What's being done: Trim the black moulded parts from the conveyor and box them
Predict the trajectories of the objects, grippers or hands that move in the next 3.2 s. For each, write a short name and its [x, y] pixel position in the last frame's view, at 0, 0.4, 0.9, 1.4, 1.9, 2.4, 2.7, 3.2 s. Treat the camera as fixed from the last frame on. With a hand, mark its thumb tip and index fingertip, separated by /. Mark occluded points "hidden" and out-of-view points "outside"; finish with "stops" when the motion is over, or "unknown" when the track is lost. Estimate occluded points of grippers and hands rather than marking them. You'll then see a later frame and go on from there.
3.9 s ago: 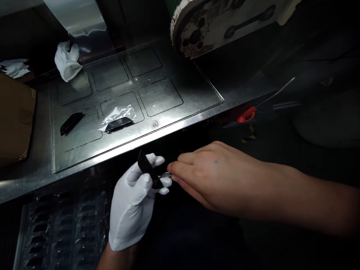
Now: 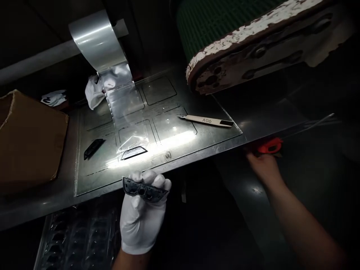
white utility knife: [207, 121] [207, 121] [207, 121] [187, 120] [165, 119] [126, 138] [183, 129] [196, 118]
black moulded part: [145, 191] [142, 200] [119, 144] [131, 138] stops
left hand: [136, 196]/[134, 181] [147, 206]/[138, 192] [108, 176]/[96, 157] unknown
right hand: [238, 149]/[238, 154] [153, 211]/[150, 209] [129, 149]/[133, 151] [159, 126]/[164, 126] [173, 124]/[168, 118] [143, 137]/[132, 138] [200, 122]/[187, 122] [213, 138]/[203, 128]

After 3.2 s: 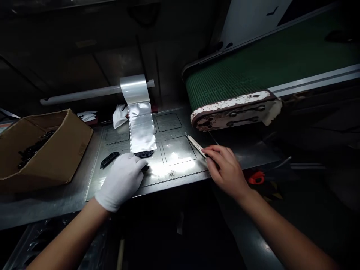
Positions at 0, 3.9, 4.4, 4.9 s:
black moulded part: [341, 36] [353, 34] outside [172, 189]
right hand: [209, 162]/[201, 154] [358, 16]/outside [358, 16]/outside [182, 177]/[189, 173]

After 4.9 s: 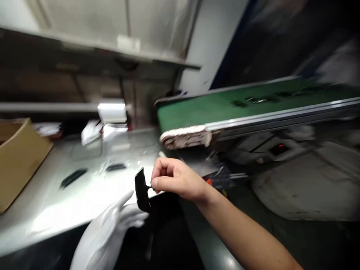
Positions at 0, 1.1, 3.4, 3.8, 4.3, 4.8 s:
white utility knife: [163, 155] [163, 155] [163, 157] [148, 211] [132, 232] [134, 235]
black moulded part: [142, 191] [140, 238] [90, 243] [122, 227] [128, 231] [129, 233]
left hand: [125, 202]/[139, 192] [134, 233]/[147, 218] [86, 244]/[93, 227] [116, 228]/[129, 211] [122, 233]/[136, 215] [123, 234]/[137, 218]
right hand: [150, 179]/[154, 177] [149, 221]/[151, 233] [164, 161]/[164, 155] [153, 213]/[143, 206] [139, 229]/[135, 236] [141, 233]/[135, 236]

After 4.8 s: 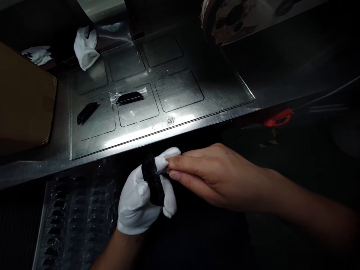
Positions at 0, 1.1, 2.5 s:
white utility knife: [165, 171] [191, 146] [168, 171]
black moulded part: [153, 179] [148, 174] [134, 176]
left hand: [144, 180]/[164, 160] [138, 175]/[160, 156] [129, 177]/[132, 162]
right hand: [173, 177]/[165, 177] [201, 155]/[174, 143] [179, 180]/[180, 176]

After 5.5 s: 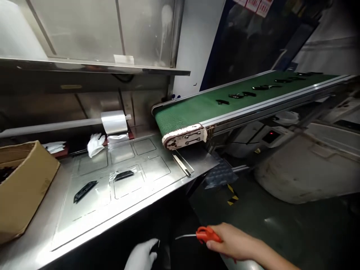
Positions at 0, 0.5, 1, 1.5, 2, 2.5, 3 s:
white utility knife: [182, 165] [182, 165] [182, 165] [180, 165] [179, 165] [177, 165] [124, 189]
red air blow gun: [207, 235] [218, 176] [212, 178] stops
black moulded part: [124, 175] [124, 175] [124, 175] [124, 175] [130, 171] [137, 196] [129, 200]
black moulded part: [156, 246] [144, 228] [142, 218] [123, 166] [126, 191] stops
left hand: [164, 243]/[163, 235] [150, 229]/[147, 217] [152, 208]/[146, 200] [109, 184]/[103, 177] [125, 173]/[130, 171] [132, 200]/[137, 195] [118, 198]/[119, 194]
right hand: [212, 243]/[210, 247] [212, 177]/[213, 177] [156, 207]/[154, 210] [128, 160]/[130, 161] [163, 157]/[164, 161] [180, 167]/[176, 167] [133, 188]/[135, 190]

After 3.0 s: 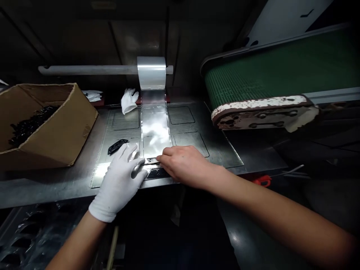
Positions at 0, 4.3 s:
white utility knife: [154, 160] [211, 148]
left hand: [146, 167]/[147, 163] [164, 178]/[170, 171]
right hand: [164, 163]/[165, 165] [253, 201]/[251, 200]

